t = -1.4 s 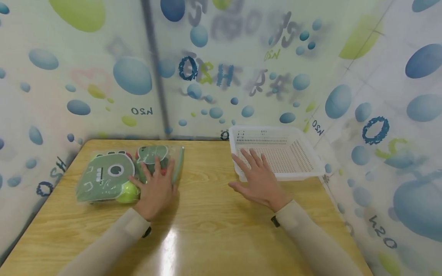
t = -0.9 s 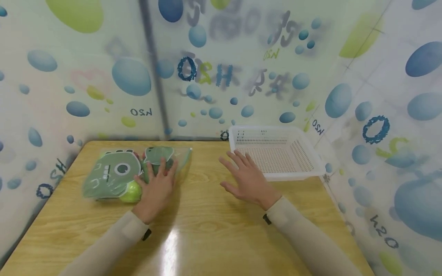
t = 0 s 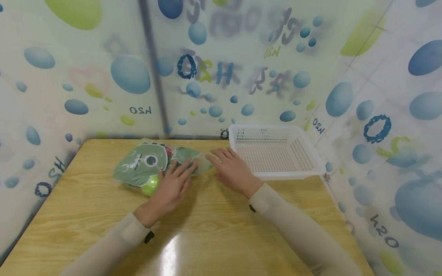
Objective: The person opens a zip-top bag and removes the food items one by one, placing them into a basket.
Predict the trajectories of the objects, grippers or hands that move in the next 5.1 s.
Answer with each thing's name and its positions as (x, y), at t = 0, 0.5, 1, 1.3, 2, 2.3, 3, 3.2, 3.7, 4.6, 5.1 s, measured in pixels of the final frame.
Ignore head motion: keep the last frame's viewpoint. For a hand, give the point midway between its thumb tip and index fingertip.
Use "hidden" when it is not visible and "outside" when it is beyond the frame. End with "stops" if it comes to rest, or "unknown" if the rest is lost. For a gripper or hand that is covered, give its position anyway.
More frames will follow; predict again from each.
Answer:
clear zip-top bag with green cartoon print: (159, 166) (172, 165) (171, 164) (181, 160) (186, 160) (185, 161) stops
left hand: (189, 170) (199, 174) (193, 176) (193, 176) (192, 178) (200, 183) (188, 181) (194, 182) (206, 184) (202, 183) (196, 183)
right hand: (207, 165) (212, 166) (212, 169) (217, 173) (209, 181) (203, 182) (214, 186) (213, 185) (208, 184) (206, 185) (210, 183)

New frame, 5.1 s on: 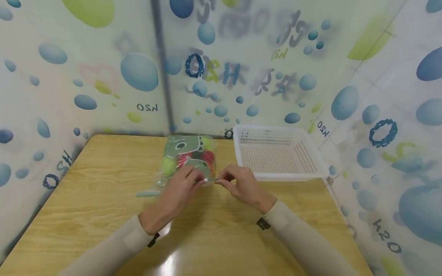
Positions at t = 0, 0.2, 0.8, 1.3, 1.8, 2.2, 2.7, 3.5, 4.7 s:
left hand: (200, 181) (197, 180) (188, 180) (181, 179) (166, 178) (150, 178) (153, 180) (190, 178) (189, 179)
right hand: (214, 182) (216, 181) (215, 179) (216, 175) (222, 174) (226, 172) (226, 172) (226, 174) (225, 179)

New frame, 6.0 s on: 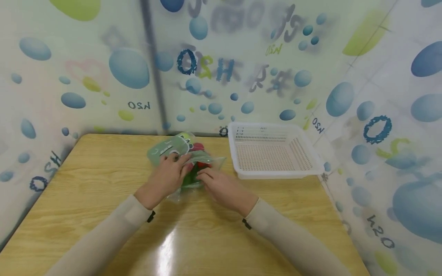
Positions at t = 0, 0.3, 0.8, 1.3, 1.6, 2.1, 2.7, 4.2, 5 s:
clear zip-top bag with green cartoon print: (184, 161) (180, 162) (173, 167) (169, 169) (170, 169) (167, 170) stops
dark green avocado: (195, 176) (195, 176) (195, 180) (193, 181) (199, 179) (228, 160) (276, 152) (288, 164) (288, 164)
left hand: (187, 160) (182, 160) (173, 168) (171, 171) (172, 168) (167, 167) (161, 168) (161, 168) (166, 169)
right hand: (196, 182) (194, 180) (190, 179) (185, 183) (188, 182) (218, 164) (266, 155) (270, 152) (227, 155)

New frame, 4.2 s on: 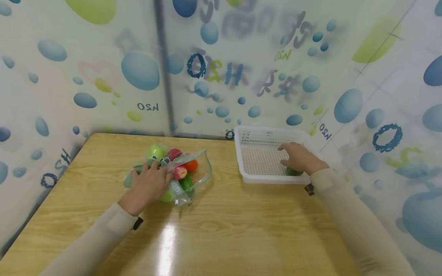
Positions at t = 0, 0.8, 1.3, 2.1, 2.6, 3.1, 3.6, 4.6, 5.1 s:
long green pepper: (186, 184) (186, 184) (186, 184) (189, 184) (191, 184) (190, 183) (191, 181) (199, 177) (211, 174)
left hand: (168, 169) (173, 171) (176, 170) (177, 169) (176, 169) (175, 169) (175, 167) stops
right hand: (276, 157) (234, 158) (201, 172) (181, 171) (182, 175) (187, 175) (190, 179) (201, 173) (214, 171)

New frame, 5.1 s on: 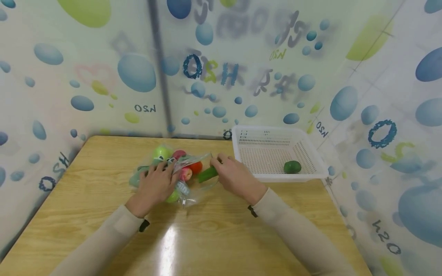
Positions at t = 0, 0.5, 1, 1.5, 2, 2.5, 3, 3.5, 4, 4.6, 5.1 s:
long green pepper: (209, 174) (222, 163) (241, 150) (261, 141) (270, 146) (271, 150) (275, 153) stops
orange-red tomato: (195, 167) (195, 167) (195, 167) (195, 167) (195, 167) (195, 167) (195, 167) (195, 167) (195, 167) (188, 165) (186, 166)
left hand: (175, 166) (174, 165) (171, 166) (170, 167) (170, 167) (170, 167) (170, 168) (171, 170) (169, 174) stops
right hand: (212, 171) (228, 159) (246, 151) (265, 142) (276, 146) (275, 145) (268, 142) (243, 148) (203, 169) (186, 170) (180, 166)

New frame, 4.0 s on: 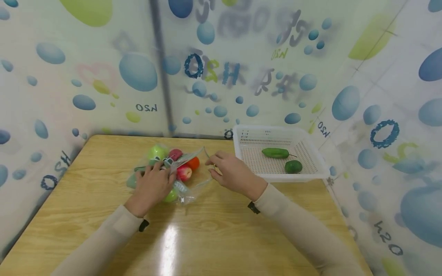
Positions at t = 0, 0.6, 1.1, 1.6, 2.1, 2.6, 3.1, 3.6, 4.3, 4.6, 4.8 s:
orange-red tomato: (193, 163) (189, 165) (187, 166) (186, 166) (187, 167) (189, 169) (198, 167) (213, 157) (239, 148) (247, 142) (250, 140)
right hand: (204, 169) (187, 170) (181, 165) (180, 164) (182, 169) (184, 169) (191, 166) (206, 157) (230, 148) (240, 143) (244, 142)

